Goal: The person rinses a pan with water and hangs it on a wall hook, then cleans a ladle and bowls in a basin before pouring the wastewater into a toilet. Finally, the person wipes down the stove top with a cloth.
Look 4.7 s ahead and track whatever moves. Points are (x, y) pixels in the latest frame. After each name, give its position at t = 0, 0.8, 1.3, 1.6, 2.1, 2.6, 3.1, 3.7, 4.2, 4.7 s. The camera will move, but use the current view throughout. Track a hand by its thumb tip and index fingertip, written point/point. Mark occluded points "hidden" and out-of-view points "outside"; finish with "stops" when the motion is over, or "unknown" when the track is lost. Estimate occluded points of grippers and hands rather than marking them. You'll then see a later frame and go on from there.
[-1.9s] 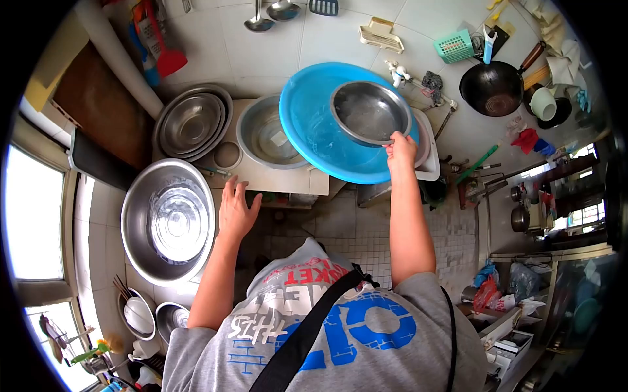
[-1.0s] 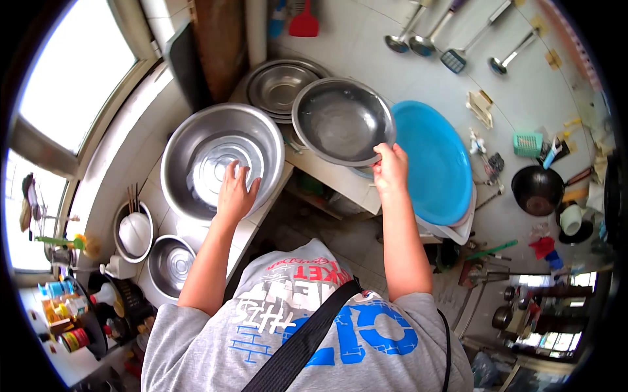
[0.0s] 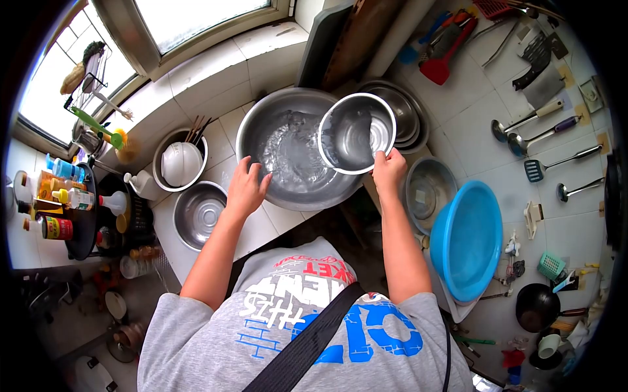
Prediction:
small stainless steel bowl: (357, 133) (348, 119) (501, 199) (508, 261) (484, 266) (477, 249) (494, 245) (440, 187) (367, 164) (371, 135)
left hand: (269, 177)/(259, 166) (297, 180)/(289, 167) (360, 192)/(358, 176) (389, 205)/(390, 190) (402, 218)/(405, 204) (389, 216)/(390, 201) (374, 209)/(375, 195) (338, 194)/(335, 178) (281, 187)/(273, 172) (266, 188)/(257, 176)
right hand: (381, 151)/(382, 158) (375, 164)/(376, 161) (498, 233)/(491, 242) (500, 281)/(496, 284) (483, 278)/(480, 282) (476, 270)/(475, 272) (493, 270)/(492, 274) (456, 219)/(456, 221) (392, 182)/(392, 185) (395, 154)/(395, 164)

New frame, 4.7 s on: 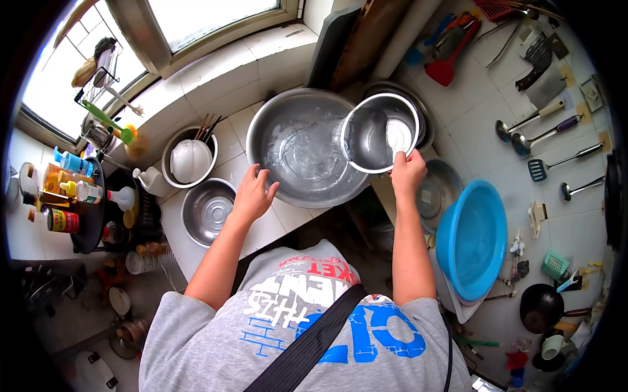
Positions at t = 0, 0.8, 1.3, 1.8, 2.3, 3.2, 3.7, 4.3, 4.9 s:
small stainless steel bowl: (380, 133) (343, 117) (482, 190) (503, 273) (470, 245) (482, 226) (411, 175) (376, 157) (353, 150)
left hand: (276, 185)/(267, 172) (299, 191)/(291, 176) (348, 199)/(344, 183) (398, 219)/(400, 204) (397, 222)/(399, 208) (369, 204)/(369, 189) (330, 186)/(326, 171) (293, 182)/(286, 169) (305, 182)/(300, 168)
right hand: (403, 152)/(403, 162) (380, 165)/(391, 173) (494, 228)/(486, 240) (501, 292)/(496, 298) (481, 266)/(478, 271) (493, 259)/(492, 262) (440, 204)/(439, 206) (397, 174)/(398, 187) (370, 184)/(376, 189)

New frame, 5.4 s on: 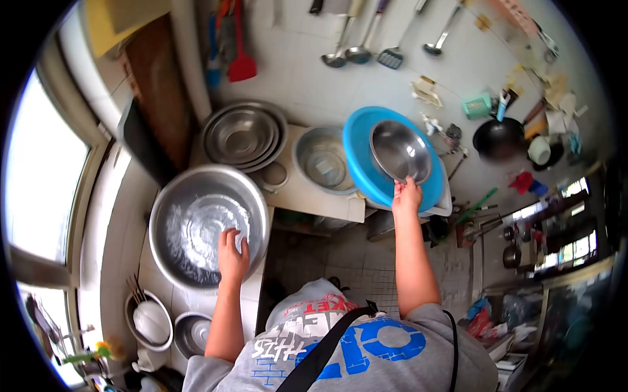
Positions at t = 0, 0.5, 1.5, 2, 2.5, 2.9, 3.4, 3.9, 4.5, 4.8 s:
small stainless steel bowl: (400, 152) (393, 141) (393, 141) (393, 141) (393, 141) hidden hidden hidden hidden hidden
stained beige cloth: (513, 168) (513, 168) (513, 168) (516, 168) (532, 182) (519, 292) (505, 336) (476, 354) (464, 388) (461, 390)
left hand: (243, 240)/(238, 233) (362, 234)/(362, 226) (518, 197)/(518, 193) (522, 171)/(519, 170) (533, 199)/(532, 201) (526, 283)/(527, 287) (512, 328)/(505, 330) (485, 349)/(480, 351) (473, 378)/(471, 377) (475, 369)/(473, 369)
right hand: (409, 174)/(409, 177) (428, 208)/(419, 206) (512, 244)/(508, 243) (516, 266)/(512, 264) (521, 284)/(518, 282) (523, 299)/(519, 297) (513, 330)/(507, 328) (479, 368)/(477, 368) outside (469, 383)/outside

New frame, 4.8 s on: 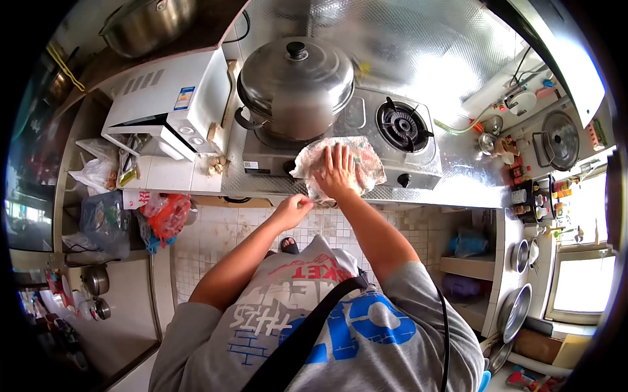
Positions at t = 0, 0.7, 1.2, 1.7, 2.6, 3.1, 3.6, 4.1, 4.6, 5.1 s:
stained beige cloth: (339, 167) (381, 167) (330, 153) (272, 156) (306, 162) (293, 162) (291, 177) (332, 164) (315, 184) (378, 162)
left hand: (310, 205)/(307, 204) (301, 199)/(299, 202) (290, 199)/(291, 203) (277, 216)/(279, 219) (288, 205)/(287, 209) (274, 216)/(274, 219) (272, 218)/(274, 222) (277, 218)/(278, 221) unknown
right hand: (315, 172)/(331, 146) (388, 155)/(398, 151) (310, 158)/(311, 140) (247, 173)/(242, 156) (277, 171)/(277, 153) (293, 182)/(281, 167) (285, 186)/(285, 168) (315, 169)/(317, 151) (296, 206)/(294, 191) (366, 171)/(379, 169)

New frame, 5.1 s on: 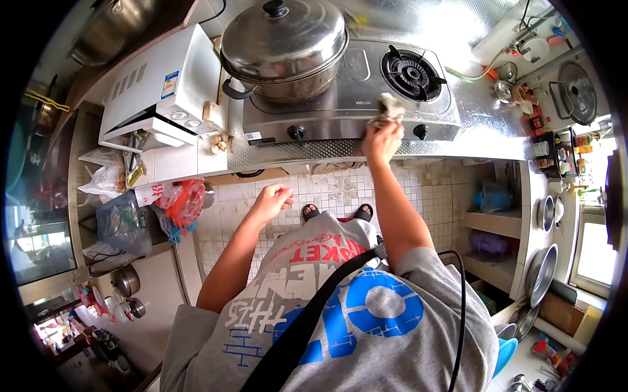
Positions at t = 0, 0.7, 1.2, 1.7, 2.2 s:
stained beige cloth: (388, 113) (346, 124) (401, 99) (364, 95) (361, 78)
left hand: (290, 190)/(292, 194) (323, 180)/(322, 183) (355, 135)/(352, 129) (381, 104)/(356, 86) (374, 79)/(349, 62)
right hand: (377, 125)/(391, 122) (343, 139)/(343, 126) (370, 101)/(370, 95) (416, 144)/(414, 142) (444, 127)/(441, 125)

